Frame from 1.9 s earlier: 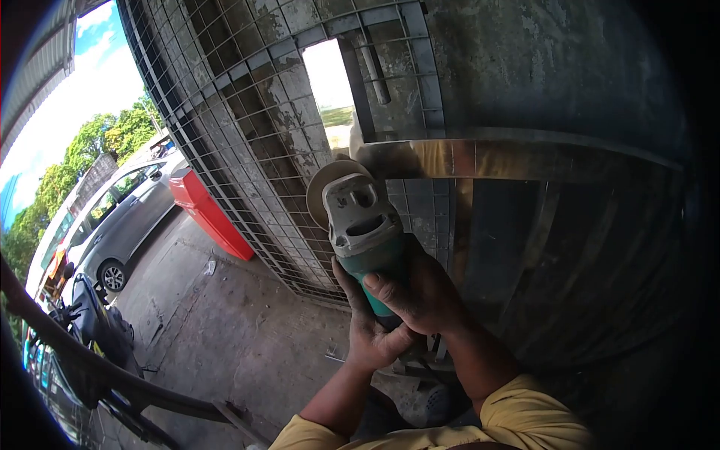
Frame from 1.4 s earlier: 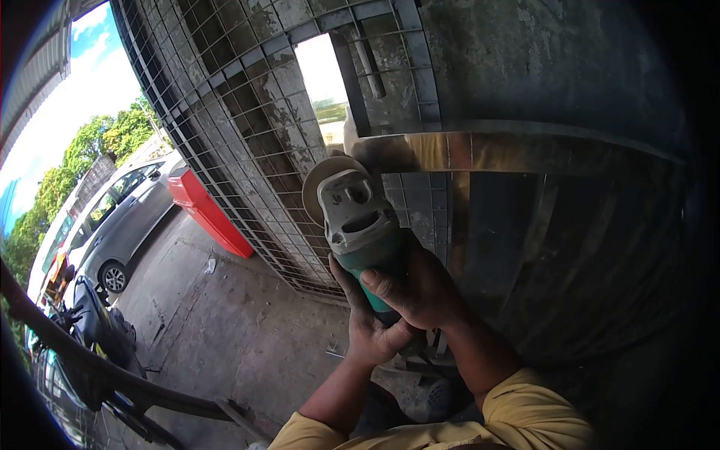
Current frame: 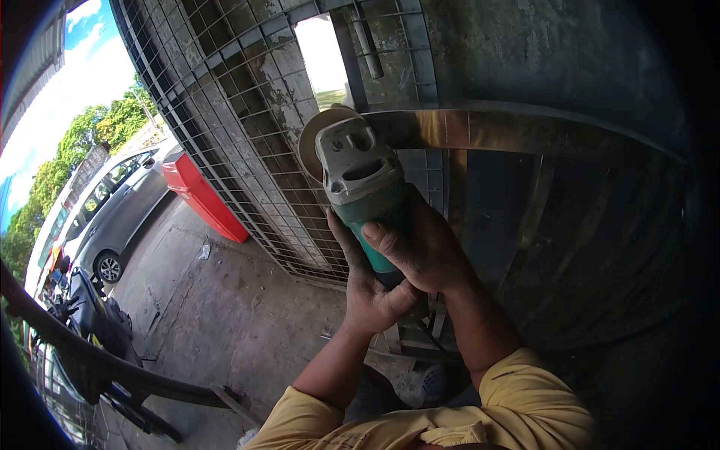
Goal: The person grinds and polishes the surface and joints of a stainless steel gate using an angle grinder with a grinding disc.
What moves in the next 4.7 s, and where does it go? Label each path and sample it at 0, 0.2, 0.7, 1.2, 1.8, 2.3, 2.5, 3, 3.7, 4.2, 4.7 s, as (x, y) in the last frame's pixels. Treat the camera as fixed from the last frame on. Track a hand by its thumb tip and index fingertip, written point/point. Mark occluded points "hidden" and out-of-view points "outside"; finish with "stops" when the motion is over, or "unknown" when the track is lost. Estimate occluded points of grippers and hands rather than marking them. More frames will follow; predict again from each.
green angle grinder: (366, 197) (366, 224) (412, 306) (528, 382) (568, 400) (582, 411) hidden hidden hidden hidden hidden
left hand: (423, 283)/(328, 217) (422, 300)/(328, 242) (448, 363)/(381, 311) (503, 437)/(509, 395) (517, 399)/(518, 385) (500, 405)/(499, 395) (554, 407)/(558, 398) unknown
right hand: (370, 235)/(374, 190) (368, 255)/(373, 216) (410, 337)/(408, 306) (524, 387)/(541, 355) (580, 405)/(569, 388) (593, 403)/(587, 401) unknown

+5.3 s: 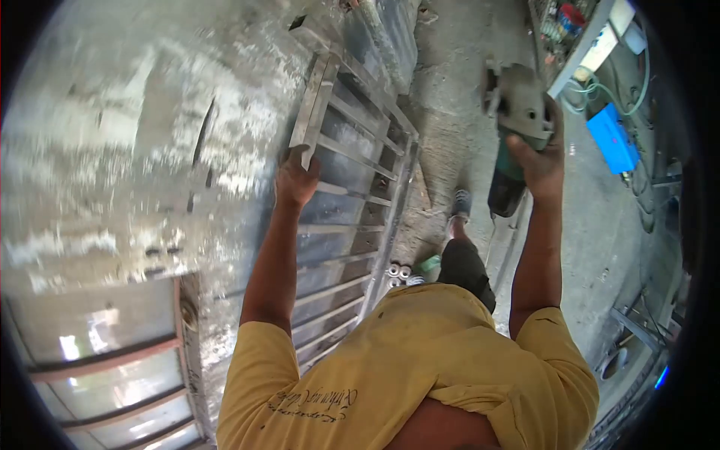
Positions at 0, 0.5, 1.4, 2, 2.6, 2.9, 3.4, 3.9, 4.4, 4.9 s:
green angle grinder: (518, 135) (410, 76) (358, 80) (360, 73) (356, 72) (355, 75) (356, 74) (361, 73) (355, 76) (355, 68)
left hand: (313, 156)/(305, 148) (337, 54)/(321, 63) (309, 50)/(312, 52) (311, 54)/(312, 58) (318, 53)/(319, 54) (322, 44)/(326, 53) (315, 54)/(315, 55) (323, 50)/(323, 50) (319, 50)/(322, 54) (316, 59)/(312, 59)
right hand: (508, 137)/(537, 95) (408, 86)/(414, 69) (360, 87)/(366, 79) (360, 80)/(367, 72) (357, 80)/(366, 72) (356, 82)/(365, 75) (357, 81)/(367, 73) (359, 79)/(370, 73) (358, 86)/(366, 73) (356, 81)/(367, 61)

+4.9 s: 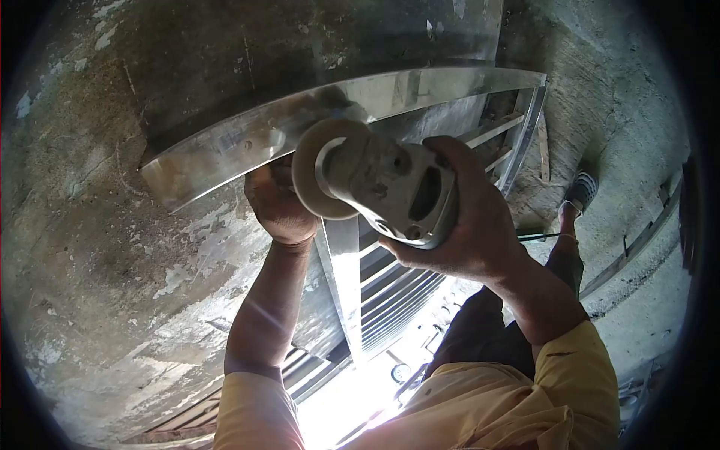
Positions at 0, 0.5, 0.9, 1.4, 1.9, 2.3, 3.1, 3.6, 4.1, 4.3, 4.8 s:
green angle grinder: (391, 186) (390, 209) (389, 200) (364, 195) (369, 187) (364, 193) (359, 190) (379, 193) (376, 197) (375, 203) (377, 206)
left hand: (277, 173)/(278, 135) (232, 172)/(273, 141) (234, 165)/(277, 128) (260, 170)/(279, 132) (245, 160)/(280, 127) (253, 167)/(290, 130) (263, 176)/(277, 137) (253, 164)/(283, 128) (249, 170)/(283, 132) (253, 161)/(288, 127) (252, 164)/(283, 131)
right hand: (393, 244)/(429, 141) (399, 255)/(423, 161) (399, 244)/(424, 154) (387, 235)/(403, 142) (385, 229)/(406, 142) (384, 233)/(401, 146) (379, 234)/(400, 138) (393, 242)/(417, 148) (384, 240)/(418, 150) (389, 246)/(414, 153) (386, 253)/(411, 167)

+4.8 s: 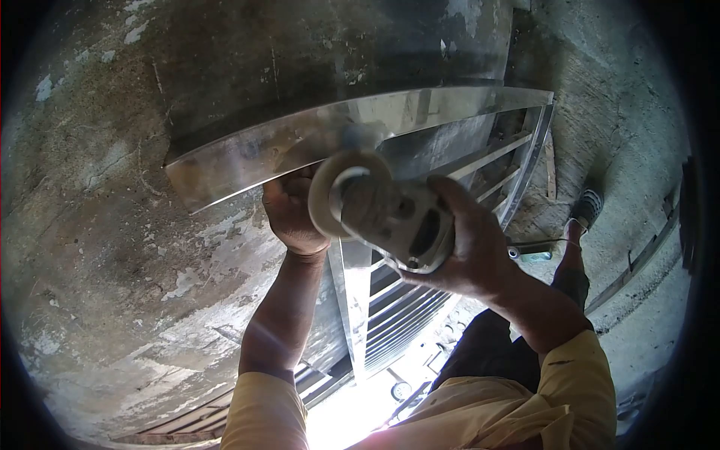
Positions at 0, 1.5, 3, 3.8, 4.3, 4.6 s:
green angle grinder: (394, 218) (403, 219) (406, 213) (398, 220) (510, 310) (516, 415)
left hand: (273, 172)/(305, 143) (261, 178)/(289, 146) (275, 170)/(295, 140) (264, 178)/(299, 148) (275, 169)/(306, 123) (337, 211)/(317, 175)
right hand: (400, 265)/(429, 181) (404, 269)/(436, 182) (404, 267)/(438, 181) (403, 265)/(433, 183) (490, 326)/(527, 270) (511, 429)/(544, 387)

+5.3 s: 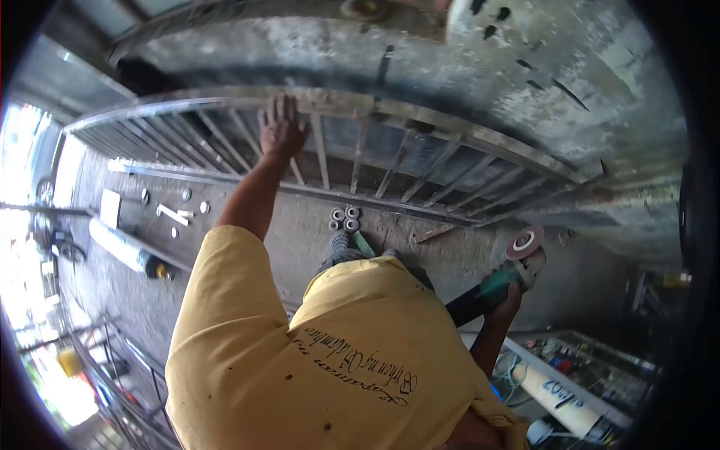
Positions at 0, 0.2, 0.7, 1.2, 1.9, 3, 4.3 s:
green angle grinder: (497, 286) (489, 265) (413, 250) (257, 246) (158, 187) (104, 170) (163, 189)
left hand: (305, 122)/(292, 97) (243, 206)/(231, 201) (325, 356)/(326, 362) (149, 323)/(150, 300) (37, 321)/(36, 314) (111, 235)/(113, 234) (114, 110)/(114, 102)
right hand: (514, 284)/(507, 266) (505, 257)/(496, 237) (419, 240)/(406, 222) (242, 240)/(253, 218) (145, 178)/(158, 175) (97, 164)/(109, 160) (159, 187)/(175, 181)

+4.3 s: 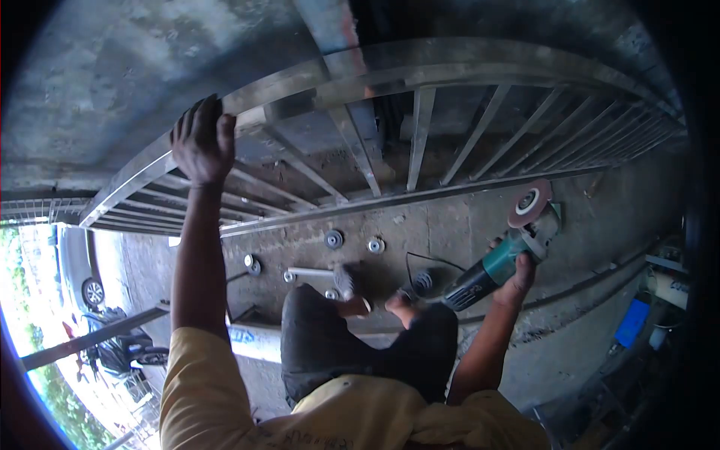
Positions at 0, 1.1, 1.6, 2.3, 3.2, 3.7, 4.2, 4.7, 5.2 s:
green angle grinder: (505, 255) hidden (382, 226) (382, 221) (385, 224) (387, 224) stops

